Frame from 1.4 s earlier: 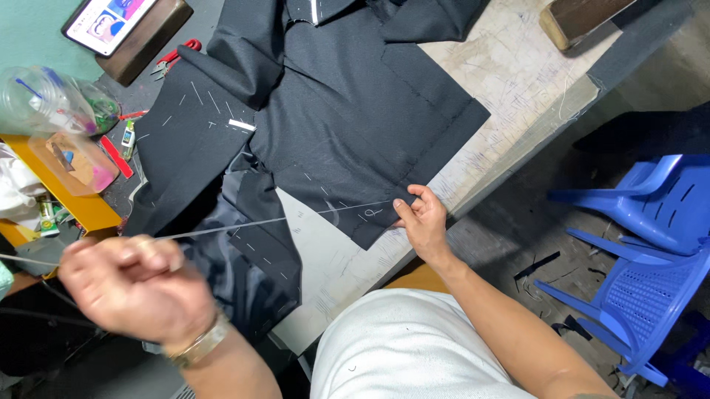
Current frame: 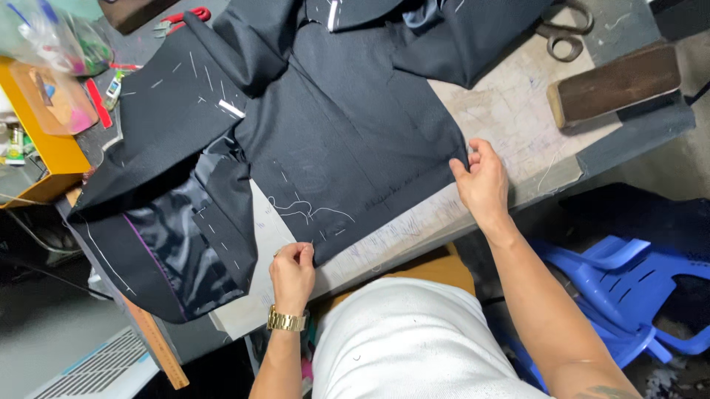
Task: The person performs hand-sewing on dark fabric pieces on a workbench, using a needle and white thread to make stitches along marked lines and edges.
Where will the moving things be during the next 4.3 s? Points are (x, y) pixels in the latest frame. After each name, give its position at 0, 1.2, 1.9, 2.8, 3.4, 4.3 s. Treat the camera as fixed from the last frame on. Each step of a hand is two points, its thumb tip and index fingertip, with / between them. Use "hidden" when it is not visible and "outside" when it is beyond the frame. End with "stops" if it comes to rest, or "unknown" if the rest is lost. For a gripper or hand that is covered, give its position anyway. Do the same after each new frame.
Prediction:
needle with white thread: (300, 215) (308, 210) (310, 210) (315, 209) (349, 197) (224, 242)
left hand: (308, 248)/(310, 249) (352, 223)/(353, 227) (359, 217)/(360, 225) (369, 216)/(369, 213) (326, 175)/(327, 167) (24, 305)/(78, 293)
right hand: (453, 164)/(472, 145) (363, 224)/(362, 232) (374, 225)/(389, 223) (383, 220)/(393, 211) (385, 215)/(395, 207) (385, 213)/(392, 205)

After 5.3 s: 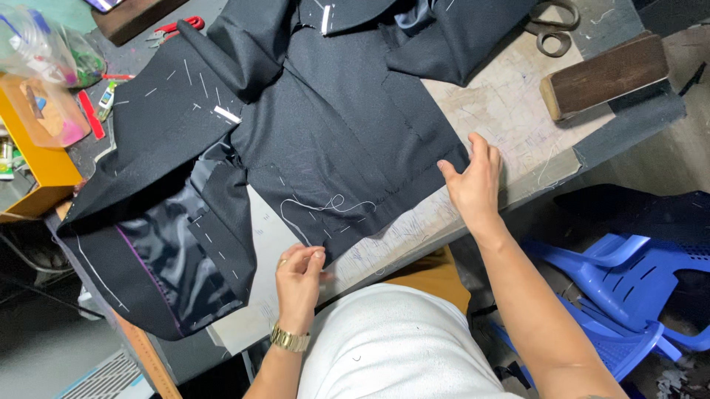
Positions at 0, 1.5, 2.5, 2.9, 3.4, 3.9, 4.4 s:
needle with white thread: (316, 211) (333, 202) (337, 199) (339, 198) (337, 196) (347, 179) (244, 216)
left hand: (320, 254)/(323, 250) (370, 214)/(373, 218) (372, 208)/(375, 212) (382, 204)/(382, 205) (393, 195)/(397, 195) (297, 151)/(297, 135) (30, 260)/(46, 242)
right hand: (442, 166)/(469, 138) (387, 210)/(406, 194) (399, 199)/(411, 190) (397, 204)/(411, 192) (404, 209)/(416, 190) (399, 204)/(413, 188) (399, 200)/(409, 186)

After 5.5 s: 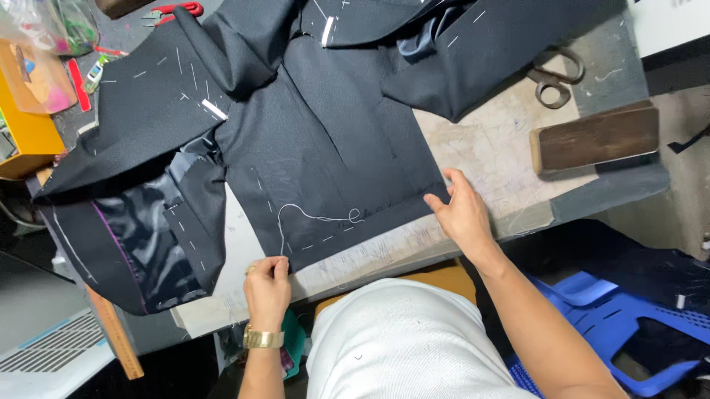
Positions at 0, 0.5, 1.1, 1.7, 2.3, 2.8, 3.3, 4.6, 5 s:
needle with white thread: (302, 215) (324, 213) (321, 214) (320, 215) (318, 214) (349, 214) (242, 237) (338, 215) (336, 215)
left hand: (278, 260)/(283, 258) (350, 225)/(354, 225) (355, 229)/(358, 231) (364, 222)/(367, 227) (370, 222)/(369, 219) (296, 175)/(304, 178) (32, 268)/(50, 257) (364, 216)/(369, 219) (372, 219)/(375, 224)
right hand: (428, 199)/(445, 175) (393, 218)/(425, 201) (380, 222)/(406, 201) (383, 215)/(404, 200) (385, 219)/(408, 200) (391, 217)/(413, 200) (393, 216)/(415, 197) (399, 214)/(413, 207) (399, 215)/(417, 204)

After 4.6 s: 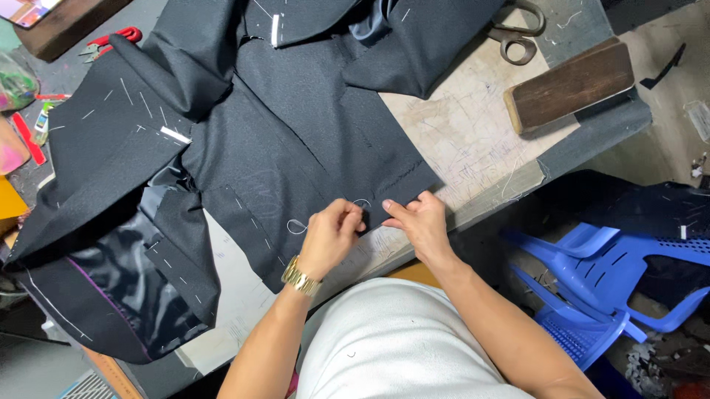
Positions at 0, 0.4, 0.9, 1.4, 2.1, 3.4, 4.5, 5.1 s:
dark suit jacket: (257, 153) (258, 153) (258, 153) (259, 153) (263, 152) (265, 151) (279, 140) (278, 139)
needle with white thread: (327, 217) (325, 217) (318, 223) (319, 222) (321, 222) (314, 227) (337, 223) (340, 219)
left hand: (354, 213)/(360, 215) (364, 214)/(367, 219) (371, 206)/(375, 212) (369, 207)/(372, 211) (391, 191)/(391, 193) (275, 273)/(277, 270) (385, 201)/(387, 201) (389, 189)/(393, 194)
right hand: (390, 204)/(404, 194) (390, 205)/(407, 190) (389, 205)/(404, 192) (393, 197)/(401, 187) (401, 204)/(405, 204) (423, 167)/(436, 148) (404, 185)/(403, 159) (409, 182)/(407, 162)

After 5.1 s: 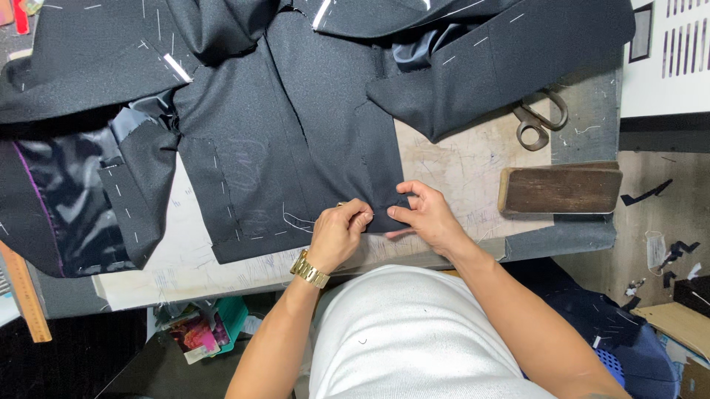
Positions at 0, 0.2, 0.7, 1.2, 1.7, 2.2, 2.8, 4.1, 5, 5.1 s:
needle with white thread: (311, 222) (311, 223) (305, 221) (301, 222) (312, 225) (352, 220) (295, 232) (330, 225) (332, 220) (334, 220)
left hand: (368, 213)/(369, 219) (367, 211)/(369, 220) (365, 214)/(366, 218) (373, 212)/(372, 214) (381, 211)/(382, 210) (288, 202)/(297, 202) (171, 250)/(174, 254) (375, 220)/(378, 221) (380, 206)/(383, 207) (379, 208)/(383, 209)
right hand: (389, 213)/(395, 193) (384, 213)/(389, 195) (383, 211)/(389, 196) (386, 209)/(394, 193) (394, 209)/(403, 188) (397, 208)/(405, 190) (397, 208)/(403, 193) (386, 204)/(389, 170) (389, 194)/(390, 167) (385, 183)/(387, 163)

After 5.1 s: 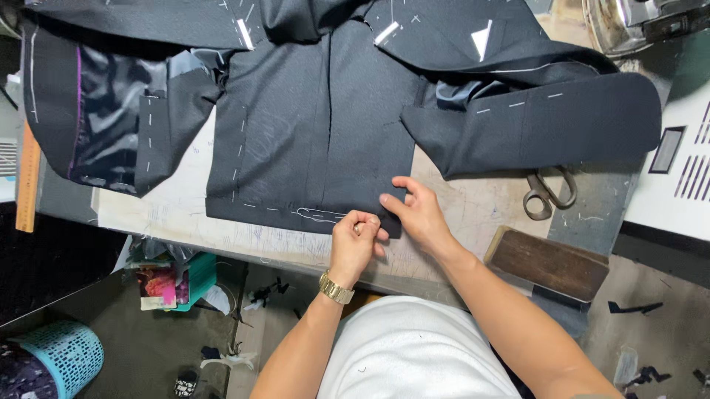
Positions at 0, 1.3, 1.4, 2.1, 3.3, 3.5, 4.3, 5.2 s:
needle with white thread: (330, 215) (366, 203) (356, 203) (357, 204) (365, 211) (355, 203) (358, 207) (281, 189)
left hand: (375, 220)/(378, 222) (356, 176)/(358, 180) (321, 168)/(321, 167) (330, 176)/(334, 179) (353, 188)/(356, 189) (321, 171)/(327, 174) (328, 169)/(335, 172) (179, 176)/(179, 176)
right hand: (388, 201)/(397, 183) (392, 203)/(399, 184) (393, 202)/(400, 185) (396, 207)/(404, 192) (369, 208)/(377, 194) (374, 215)/(371, 212) (393, 260)/(388, 253) (396, 204)/(415, 185)

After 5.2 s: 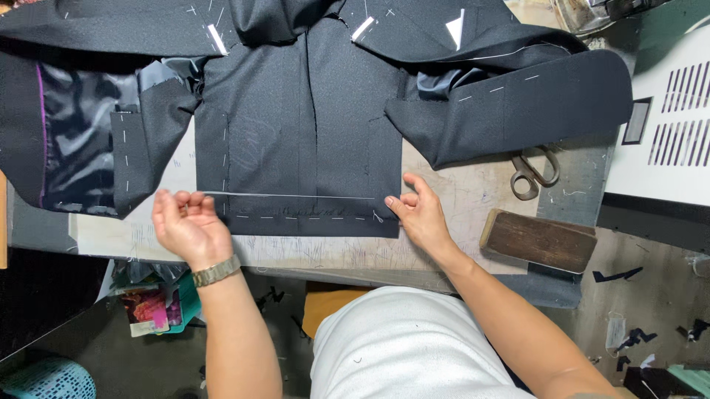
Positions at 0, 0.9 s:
needle with white thread: (272, 195) (289, 191)
left hand: (164, 192)/(165, 192) (199, 185)/(199, 185)
right hand: (389, 199)/(405, 178) (378, 224)/(399, 189)

